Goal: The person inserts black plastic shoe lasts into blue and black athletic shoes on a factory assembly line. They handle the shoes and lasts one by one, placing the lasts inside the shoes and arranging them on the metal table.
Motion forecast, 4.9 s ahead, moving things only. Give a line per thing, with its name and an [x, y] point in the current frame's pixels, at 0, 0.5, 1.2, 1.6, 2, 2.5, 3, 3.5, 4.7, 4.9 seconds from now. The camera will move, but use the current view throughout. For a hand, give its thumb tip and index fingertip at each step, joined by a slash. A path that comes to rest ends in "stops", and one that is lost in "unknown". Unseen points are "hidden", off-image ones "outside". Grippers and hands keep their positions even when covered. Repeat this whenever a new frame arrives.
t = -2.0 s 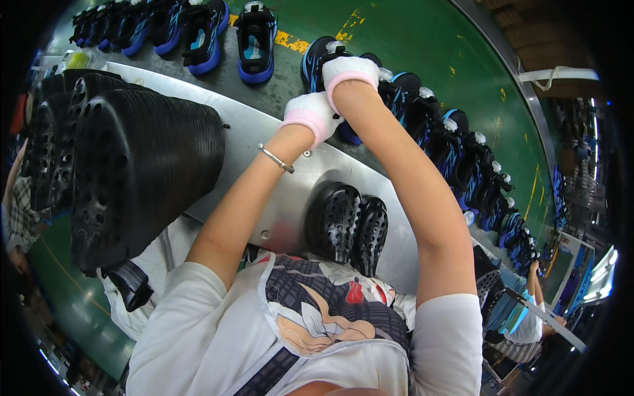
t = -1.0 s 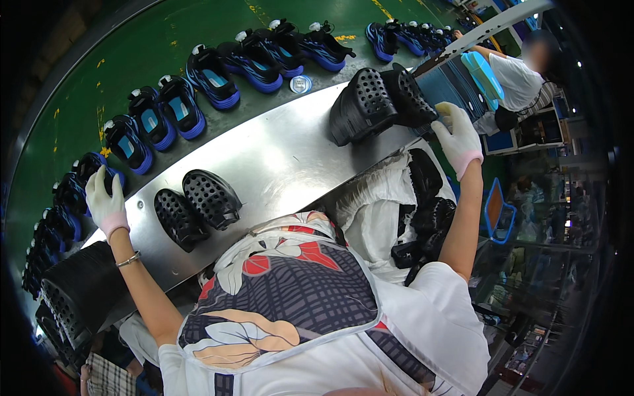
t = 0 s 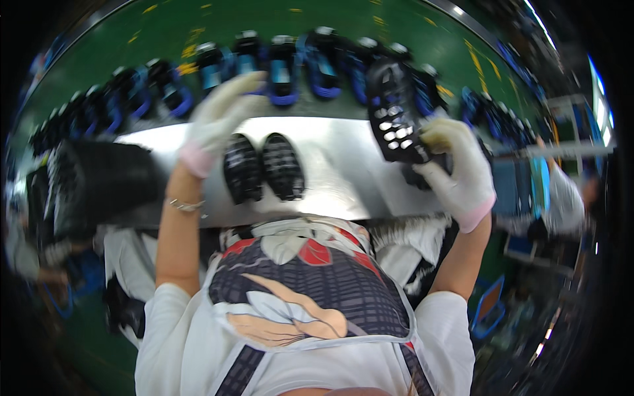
black perforated shoe last: [394, 111] [210, 115] [218, 84] [215, 57] [208, 60] [202, 64] hidden hidden hidden hidden
blue and black athletic shoe: [211, 67] [211, 67] [211, 67] [212, 59] [208, 61] [203, 65] [198, 69] [191, 69] [165, 79] [165, 79]
blue and black athletic shoe: [248, 57] [248, 57] [248, 57] [248, 57] [248, 57] hidden hidden hidden [214, 72] [213, 72]
left hand: [248, 98]/[254, 78] [203, 109]/[222, 97] [207, 92]/[207, 93] [226, 88]/[221, 83] [225, 89]/[222, 87] [220, 88]/[214, 89] [214, 92]/[209, 95] [210, 93]/[201, 96] [223, 95]/[216, 83] [219, 99]/[211, 82]
right hand: [426, 166]/[430, 138] [236, 150]/[244, 114] [217, 99]/[239, 99] [215, 52]/[246, 53] [206, 60]/[236, 59] [195, 74]/[213, 67] [192, 73]/[201, 65] [185, 74]/[196, 66] [458, 186]/[472, 163] [457, 188]/[471, 166]

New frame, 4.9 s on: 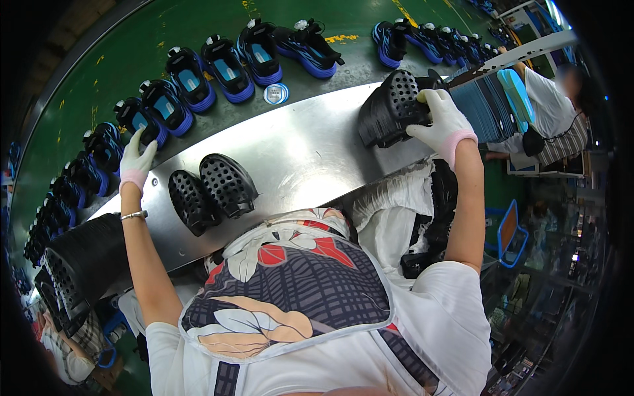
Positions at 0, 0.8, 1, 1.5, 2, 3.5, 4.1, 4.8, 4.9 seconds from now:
black perforated shoe last: [405, 98] [167, 161] [135, 166] [132, 127] [123, 121] hidden hidden hidden hidden
blue and black athletic shoe: [140, 122] [135, 116] [135, 116] [135, 116] [131, 121] [108, 128] [93, 156] stops
blue and black athletic shoe: [166, 106] [166, 106] [166, 106] [166, 106] [166, 106] [166, 106] [133, 125] [136, 119] [137, 119]
left hand: [153, 144]/[143, 131] [140, 127]/[170, 111] [106, 149]/[121, 140] [135, 147]/[131, 138] [155, 137]/[151, 136] [118, 136]/[114, 137] [139, 141]/[126, 135] [149, 136]/[142, 129] [148, 137]/[141, 130]
right hand: [414, 128]/[422, 99] [192, 185]/[173, 142] [145, 190]/[158, 157] [136, 129]/[157, 107] [131, 128]/[141, 118] [244, 82]/[247, 75] [475, 115]/[475, 111] [461, 140]/[466, 121] [462, 140]/[467, 122]

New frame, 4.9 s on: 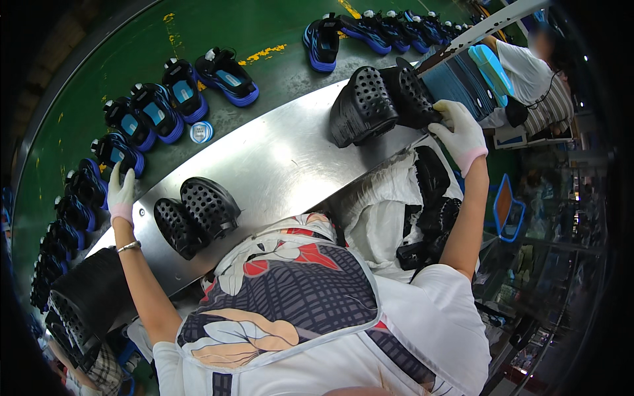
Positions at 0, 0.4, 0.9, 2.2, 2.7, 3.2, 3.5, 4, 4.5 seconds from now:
black perforated shoe last: [415, 94] [329, 69] [128, 199] [105, 154] hidden hidden hidden hidden hidden
black perforated shoe last: [372, 97] [372, 97] [372, 97] [372, 97] [372, 97] [372, 97] [372, 97] [374, 93] [387, 90]
blue and black athletic shoe: [118, 154] [106, 159] [106, 159] [101, 163] [107, 160] [87, 189] stops
blue and black athletic shoe: [130, 124] [130, 124] [130, 124] [130, 124] [130, 124] [130, 124] [111, 145] [123, 147] [117, 143]
left hand: [131, 171]/[123, 164] [114, 174]/[117, 159] [112, 205]/[124, 179] [127, 176]/[121, 172] [129, 173]/[128, 177] [117, 161]/[103, 153] [131, 156]/[120, 154] [143, 164]/[129, 154] [130, 177]/[115, 164]
right hand: [434, 127]/[438, 107] [366, 120]/[367, 82] [142, 223]/[141, 192] [103, 170]/[113, 153] [102, 172]/[110, 159] [185, 161]/[188, 148] [347, 107]/[344, 96] [387, 126]/[391, 91] [399, 126]/[403, 90]

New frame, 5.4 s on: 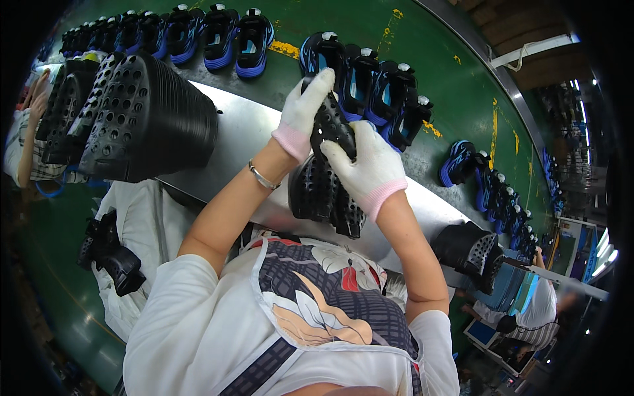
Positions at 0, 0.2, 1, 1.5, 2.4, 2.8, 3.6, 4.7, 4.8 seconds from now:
black perforated shoe last: [330, 121] [326, 105] [328, 61] hidden hidden hidden hidden hidden hidden
black perforated shoe last: hidden hidden hidden hidden hidden [498, 262] [492, 264] [391, 149] [370, 139]
blue and black athletic shoe: [322, 59] [322, 59] [318, 64] [312, 64] [306, 54] [272, 48] stops
blue and black athletic shoe: [357, 81] [357, 81] [357, 81] [357, 81] [357, 81] [333, 73] [348, 77] [354, 67] [354, 67]
left hand: [327, 70]/[338, 87] [322, 59]/[332, 75] [330, 107]/[326, 100] [326, 109]/[317, 106] [314, 92]/[315, 75] [322, 94]/[315, 77] [345, 92]/[338, 80] [381, 121]/[405, 144] [370, 125]/[391, 135]
right hand: [326, 146]/[349, 138] [325, 129]/[349, 129] [331, 75]/[337, 75] [325, 73]/[327, 72] [365, 137]/[368, 138] [498, 263]/[498, 259] [483, 286]/[492, 276] [399, 197]/[409, 175] [379, 188]/[390, 160]

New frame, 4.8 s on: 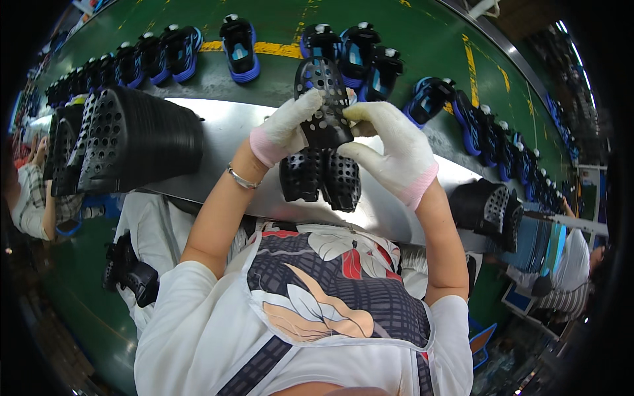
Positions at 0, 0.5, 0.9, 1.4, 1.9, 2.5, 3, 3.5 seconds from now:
black perforated shoe last: [324, 103] [304, 77] [334, 75] [324, 57] hidden hidden hidden hidden
blue and black athletic shoe: [320, 45] [320, 45] [320, 45] [309, 49] [301, 50] [291, 47] [287, 52] [287, 52]
blue and black athletic shoe: [358, 51] [358, 51] [358, 51] [358, 51] [358, 51] [358, 51] [337, 49] [328, 72]
left hand: [317, 89]/[351, 95] [302, 73]/[312, 70] [321, 94]/[318, 75] [321, 89]/[322, 77] [316, 93]/[314, 89] [311, 86]/[301, 82] [339, 83]/[336, 69] [333, 91]/[330, 84]
right hand: [345, 150]/[351, 119] [312, 107]/[332, 103] [340, 73]/[364, 88] [327, 52]/[347, 65] [310, 58]/[316, 58] [298, 54]/[311, 55] [375, 106]/[379, 99] [501, 203]/[503, 198]

